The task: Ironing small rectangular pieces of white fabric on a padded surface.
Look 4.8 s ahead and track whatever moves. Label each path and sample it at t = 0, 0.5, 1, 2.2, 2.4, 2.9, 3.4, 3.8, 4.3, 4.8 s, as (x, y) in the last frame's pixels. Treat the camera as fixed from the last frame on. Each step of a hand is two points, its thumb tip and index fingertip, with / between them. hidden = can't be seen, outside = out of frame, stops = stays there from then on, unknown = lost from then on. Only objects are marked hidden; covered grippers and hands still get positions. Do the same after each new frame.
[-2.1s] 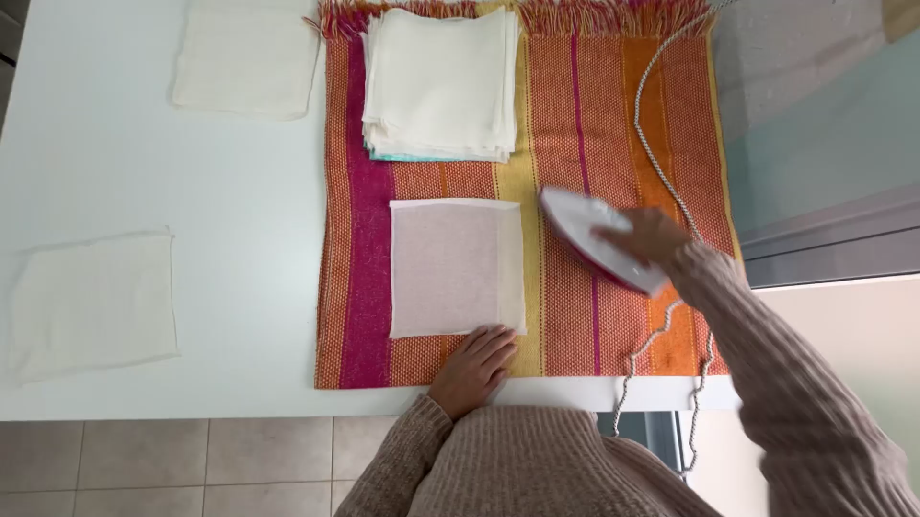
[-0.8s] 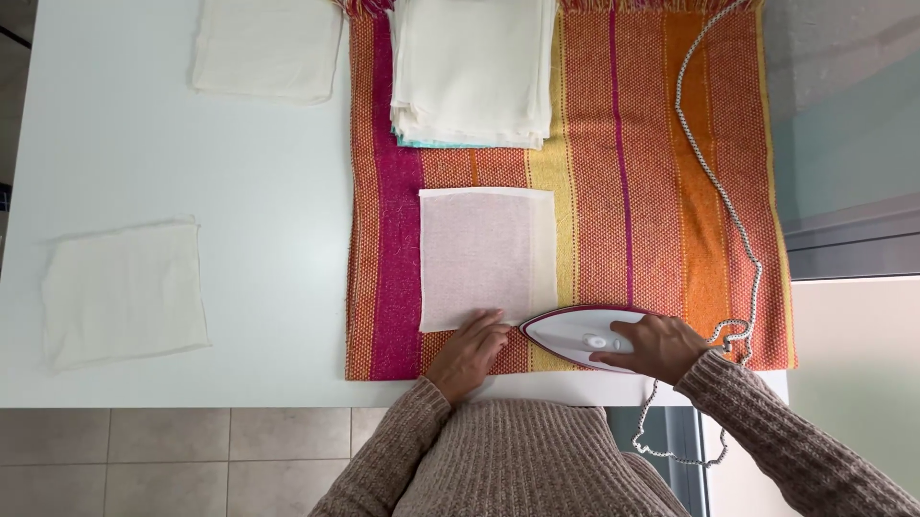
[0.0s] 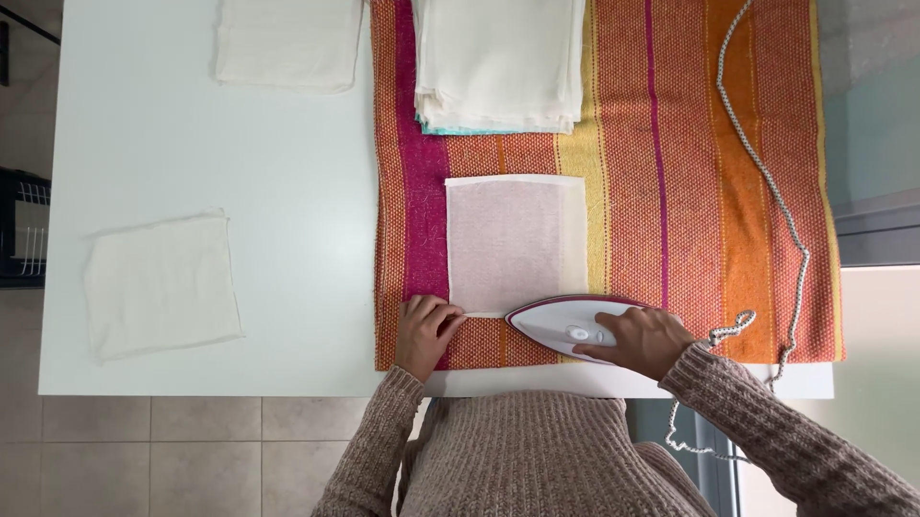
white and magenta iron: (581, 329) (545, 327) (498, 324) (472, 305) (471, 307) (477, 310) (533, 318) (588, 307) (654, 257) (674, 277)
white fabric square: (516, 246) (508, 245) (501, 242) (501, 242) (501, 242) (501, 242) (501, 242) (501, 242) (495, 252) (490, 261)
left hand: (464, 317)/(460, 313) (444, 317)/(436, 317) (397, 307)/(396, 300) (419, 317)/(437, 317) (463, 334)/(476, 318) outside/(383, 454) (459, 344)/(454, 310) (449, 336)/(447, 303) (444, 191)/(428, 160) (430, 224)/(417, 187)
right hand: (581, 349)/(601, 327) (542, 346)/(568, 325) (490, 348)/(518, 323) (456, 320)/(488, 305) (464, 324)/(489, 300) (468, 324)/(493, 301) (531, 333)/(555, 313) (587, 316)/(613, 310) (638, 225)/(678, 197) (453, 207)/(448, 197)

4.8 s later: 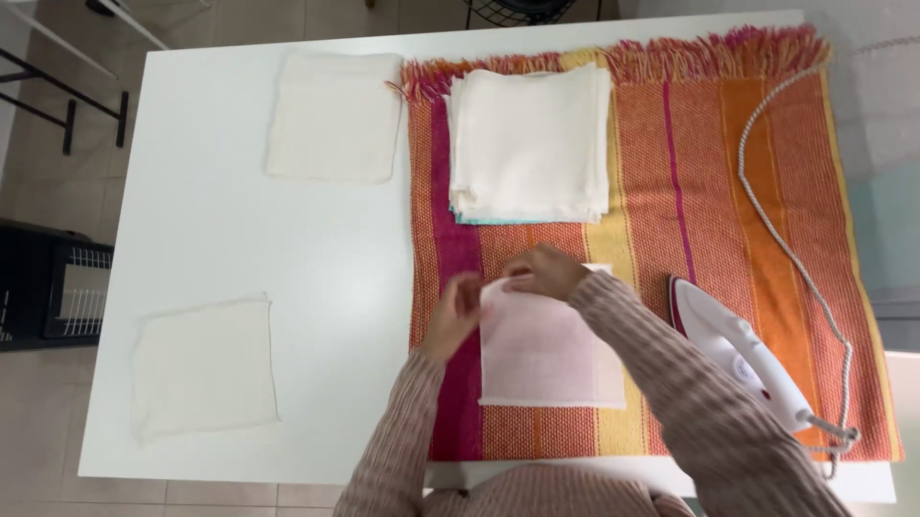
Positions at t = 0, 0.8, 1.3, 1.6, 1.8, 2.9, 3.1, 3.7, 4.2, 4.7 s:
white fabric square: (549, 342) (532, 169) (529, 140) stops
white fabric square: (335, 118) (335, 118) (335, 118) (335, 118) (335, 118) (337, 120) (340, 117) (470, 232) (562, 267) (546, 314)
left hand: (492, 307)/(479, 274) (470, 120)/(456, 111) (382, 143)/(382, 138) (389, 155)/(377, 144) (381, 154)/(376, 142) (374, 147)/(374, 142) (339, 126)/(338, 124) (485, 228)/(480, 188) (478, 285)/(479, 278) (488, 377)/(499, 374)
right hand: (512, 292)/(507, 282) (598, 123)/(607, 119) (547, 139)/(550, 128) (502, 248)/(502, 237) (503, 252)/(501, 244) (504, 257)/(495, 249) (503, 258)/(496, 250) (486, 227)/(484, 213) (635, 269)/(641, 257) (615, 364)/(613, 350)

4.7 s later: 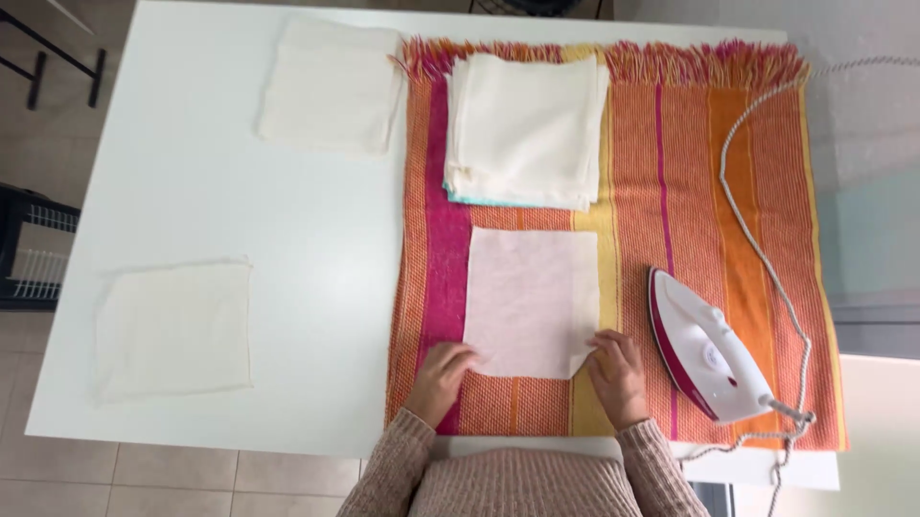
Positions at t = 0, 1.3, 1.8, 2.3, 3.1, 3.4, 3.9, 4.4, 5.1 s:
white and magenta iron: (707, 350) (694, 340) (526, 321) (509, 288) (503, 296) (508, 265) (500, 350) (505, 317) (563, 259)
white fabric square: (532, 302) (532, 315) (532, 315) (532, 315) (535, 308) (532, 321) (531, 305) stops
left hand: (467, 358)/(478, 357) (427, 367)/(437, 340) (420, 364)/(435, 335) (482, 332)/(462, 327) (482, 365)/(482, 373) (476, 384)/(474, 395) (396, 358)/(418, 390) (392, 359)/(417, 386) (429, 277)/(429, 260)
right hand: (590, 356)/(590, 343) (697, 342)/(715, 356) (528, 334)/(546, 316) (507, 301)/(529, 283) (500, 311)/(521, 291) (497, 267)/(522, 253) (510, 357)/(519, 351) (496, 332)/(521, 318) (551, 262)/(575, 250)

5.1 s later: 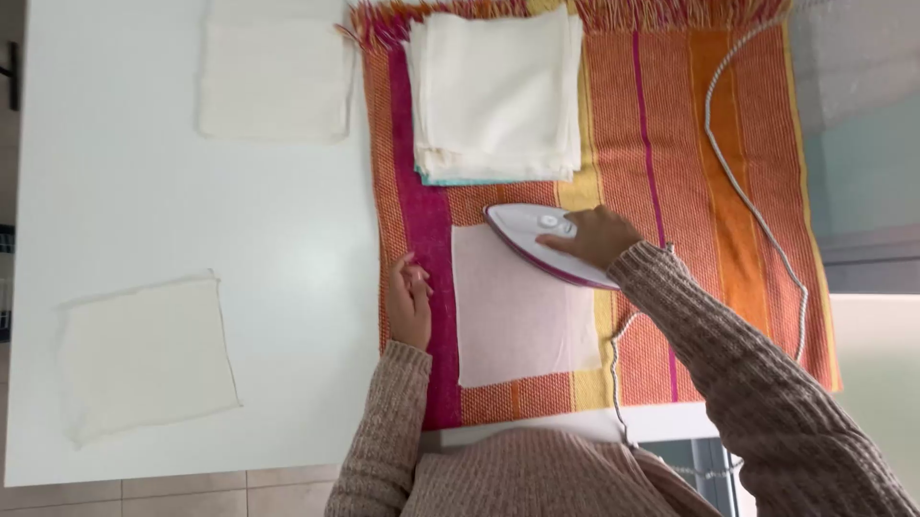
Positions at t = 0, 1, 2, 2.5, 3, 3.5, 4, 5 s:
white and magenta iron: (553, 241) (552, 353) (733, 252) stops
left hand: (412, 274)/(410, 254) (413, 265)/(413, 247) (472, 243)/(462, 224) (464, 231)/(463, 226) (462, 225)/(460, 219) (454, 226)/(460, 220) (446, 233)/(460, 221) (597, 267)/(583, 220)
right hand: (540, 241)/(564, 223) (552, 378)/(573, 348) (624, 220)/(633, 194) (566, 227)/(575, 215) (573, 223)/(577, 211) (584, 224)/(585, 219) (593, 224)/(587, 222) (734, 228)/(782, 201)

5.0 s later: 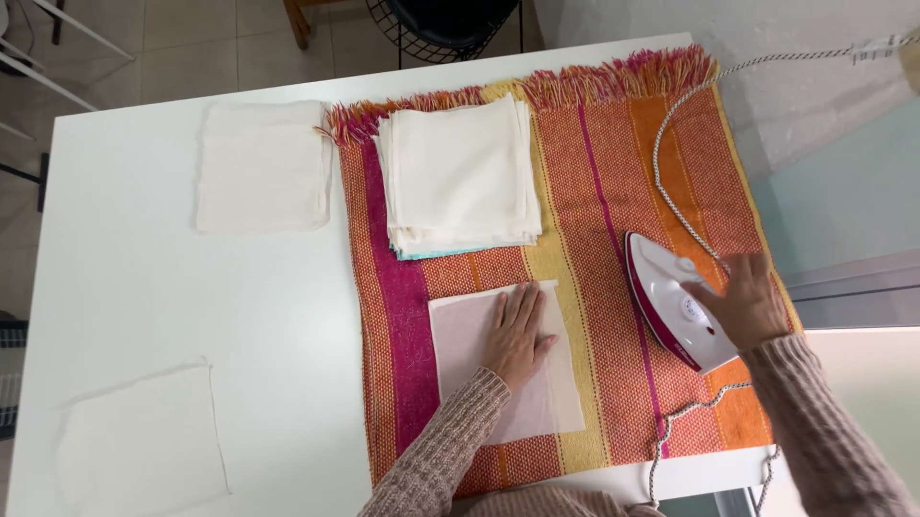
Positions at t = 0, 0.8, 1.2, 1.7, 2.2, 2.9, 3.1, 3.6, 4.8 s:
white and magenta iron: (681, 304) (599, 304) (573, 298) (555, 298) (516, 296) (476, 295) (474, 296) (530, 303) (648, 306)
left hand: (557, 334)/(539, 289) (521, 326)/(528, 299) (442, 303)/(447, 294) (433, 302)/(441, 296) (428, 306)/(439, 296) (383, 316)/(378, 285) (382, 318)/(377, 285) (421, 323)/(432, 289) (456, 417)/(441, 393)
right hand: (686, 287)/(727, 258) (600, 309)/(614, 285) (575, 305)/(588, 279) (554, 305)/(567, 281) (515, 304)/(529, 278) (465, 296)/(483, 273) (460, 299)/(480, 278) (509, 298)/(535, 277) (568, 442)/(566, 420)

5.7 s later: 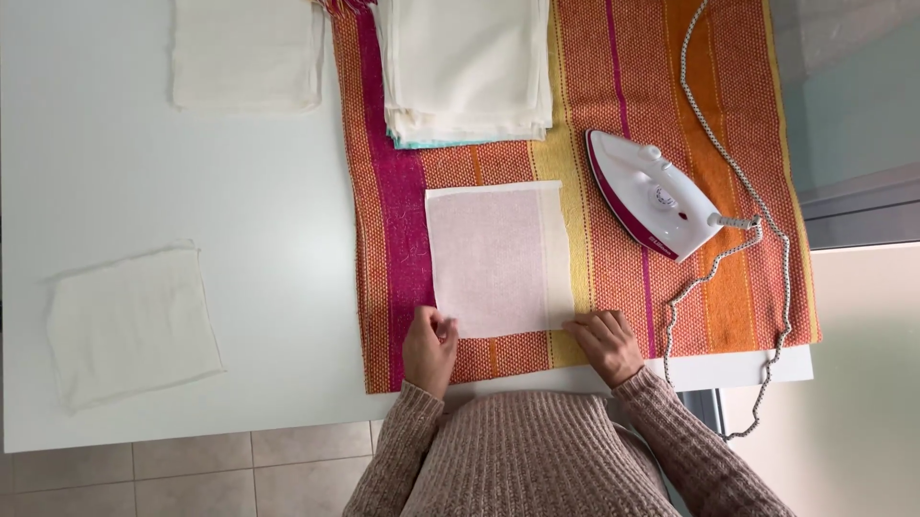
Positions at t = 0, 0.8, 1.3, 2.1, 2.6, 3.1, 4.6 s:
white and magenta iron: (651, 197) (651, 197) (651, 197) (645, 201) (651, 314) (644, 334) (612, 337)
left hand: (451, 320)/(440, 321) (535, 345)/(537, 325) (544, 329)/(554, 327) (541, 330)/(554, 331) (539, 328)/(551, 329) (540, 323)/(557, 318) (448, 336)/(439, 336)
right hand: (571, 324)/(569, 328) (567, 327)/(573, 322) (566, 321)/(573, 317) (640, 188)/(667, 157) (649, 331)/(668, 308) (636, 356)/(658, 335) (602, 358)/(625, 338)

